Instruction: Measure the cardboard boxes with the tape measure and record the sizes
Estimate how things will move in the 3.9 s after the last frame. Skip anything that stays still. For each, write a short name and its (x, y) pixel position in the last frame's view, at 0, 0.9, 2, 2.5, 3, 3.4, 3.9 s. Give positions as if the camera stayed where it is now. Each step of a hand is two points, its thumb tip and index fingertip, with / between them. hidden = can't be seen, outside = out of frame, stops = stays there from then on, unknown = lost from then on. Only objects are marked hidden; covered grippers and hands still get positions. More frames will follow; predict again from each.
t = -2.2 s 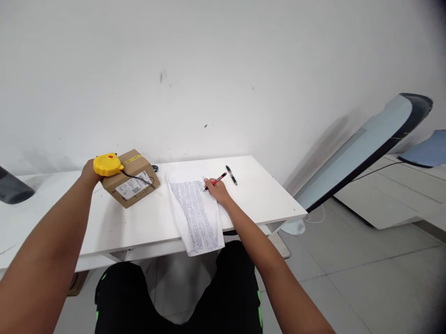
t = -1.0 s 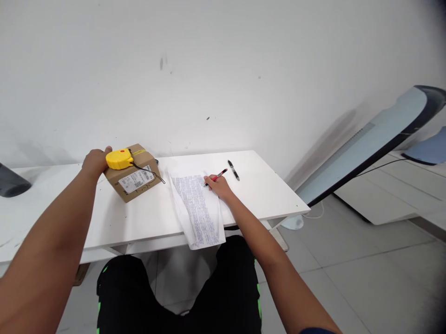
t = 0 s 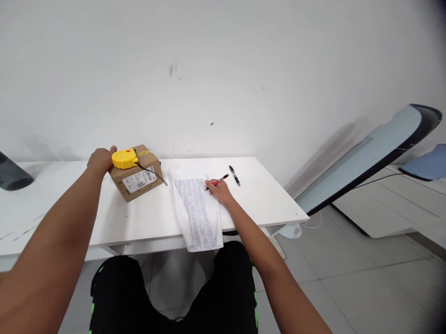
small cardboard box with yellow tape and label: (137, 173) (137, 174) (136, 174) (136, 174) (134, 173) (138, 182) (135, 194)
yellow tape measure: (124, 159) (124, 158) (125, 159) (124, 159) (121, 158) (133, 165) (120, 172)
red pen: (217, 182) (219, 181) (222, 179) (209, 180) (218, 176) (194, 190) (194, 190)
left hand: (118, 148)/(114, 160) (118, 150)/(113, 161) (116, 151)/(113, 161) (117, 151)/(114, 160) (115, 151)/(112, 160) (113, 171)/(110, 172) (115, 171)/(113, 175)
right hand: (207, 181)/(208, 191) (208, 181)/(209, 190) (211, 176)/(211, 183) (216, 179)/(216, 172) (220, 177)/(217, 173) (200, 180)/(200, 165) (112, 185)/(114, 165)

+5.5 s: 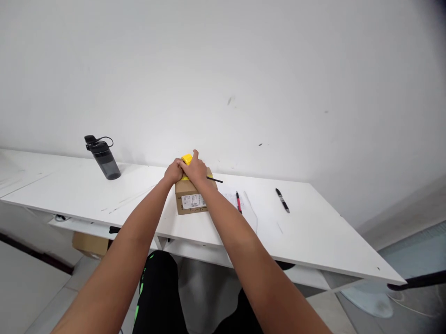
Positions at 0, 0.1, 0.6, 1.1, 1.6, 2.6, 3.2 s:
yellow tape measure: (187, 161) (189, 162) (188, 162) (192, 183) (198, 192) (198, 186) (195, 165)
left hand: (185, 165)/(183, 160) (185, 167)/(180, 154) (189, 170)/(187, 168) stops
right hand: (179, 160)/(194, 151) (181, 161)/(197, 151) (184, 160)/(193, 153) (184, 187)/(192, 177) (187, 195)/(196, 189) (190, 189)/(199, 180) (190, 162)/(197, 160)

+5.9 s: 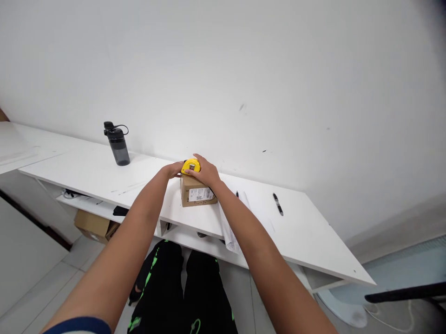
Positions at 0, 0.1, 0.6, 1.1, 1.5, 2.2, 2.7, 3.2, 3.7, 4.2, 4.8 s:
yellow tape measure: (191, 167) (190, 167) (180, 169) (186, 169) (187, 166) (190, 165) (192, 165) (192, 164) (192, 164) (191, 163) (204, 158)
left hand: (192, 168)/(191, 167) (190, 169)/(189, 168) (181, 170)/(181, 170) unknown
right hand: (186, 169)/(193, 155) (186, 171)/(192, 159) (170, 176)/(178, 161) (185, 165)/(185, 159) (180, 170)/(184, 160) (185, 169)/(186, 159) (187, 169)/(189, 159) (187, 167)/(191, 156) (187, 167)/(196, 152) (186, 167)/(189, 155) (199, 161)/(198, 153)

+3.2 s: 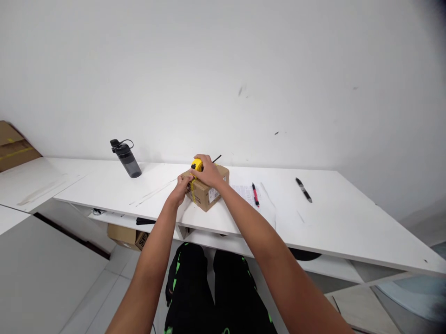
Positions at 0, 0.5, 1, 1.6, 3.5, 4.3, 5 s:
small cardboard box with yellow tape and label: (206, 191) (205, 190) (205, 191) (203, 185) (203, 182) (202, 183) (208, 190)
yellow tape measure: (197, 165) (197, 165) (196, 165) (209, 157) (223, 148) (212, 149) (209, 158)
left hand: (193, 175)/(188, 175) (193, 176)/(188, 175) (192, 176)/(187, 175) (190, 179)/(187, 176) (190, 177)/(185, 177) (190, 177)/(185, 177) (187, 182)/(190, 185)
right hand: (192, 170)/(194, 158) (192, 170)/(198, 152) (191, 170)/(192, 158) (203, 161)/(201, 152) unknown

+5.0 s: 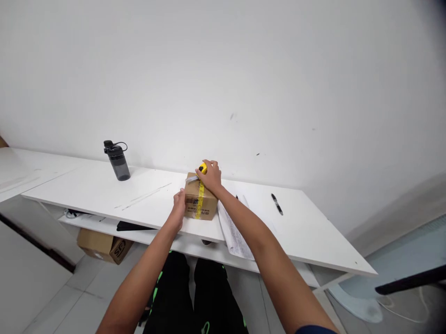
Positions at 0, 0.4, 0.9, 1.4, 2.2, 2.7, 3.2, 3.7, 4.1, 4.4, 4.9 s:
small cardboard box with yellow tape and label: (200, 198) (200, 198) (201, 203) (200, 200) (201, 197) (201, 201) (190, 203) (191, 206) (194, 211) (196, 204) (196, 205)
yellow tape measure: (203, 169) (204, 172) (181, 182) (202, 180) (224, 183) (194, 177) (208, 176) (182, 181) (179, 183) (210, 181) (206, 180)
left hand: (182, 188)/(184, 192) (189, 185)/(182, 180) (195, 192)/(182, 185) (191, 190)/(190, 183) (189, 190)/(192, 184) (191, 189)/(179, 181) (166, 209)/(164, 198) (181, 197)/(170, 188) (181, 199)/(173, 184) (180, 200)/(183, 190) (179, 198)/(181, 189)
right hand: (198, 169)/(203, 161) (196, 170)/(204, 168) (174, 182)/(178, 179) (196, 178)/(197, 177) (220, 178)/(220, 176) (188, 174)/(191, 171) (211, 161)/(210, 167) (175, 177)/(180, 172) (171, 183)/(178, 169) (203, 179)/(211, 169) (198, 177)/(206, 165)

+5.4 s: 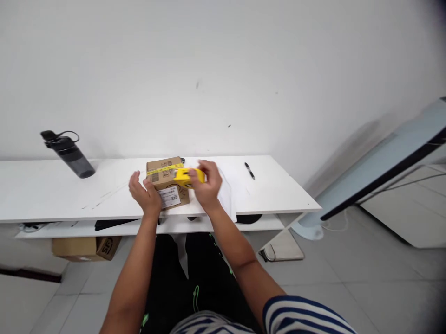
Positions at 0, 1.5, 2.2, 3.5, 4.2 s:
yellow tape measure: (189, 177) (207, 186) stops
left hand: (144, 182)/(137, 172) (206, 183)/(205, 174) (205, 182)/(205, 175) (206, 182)/(202, 173) (208, 185)/(202, 179)
right hand: (191, 170)/(193, 163) (221, 171)/(220, 169) (220, 174)/(223, 181) stops

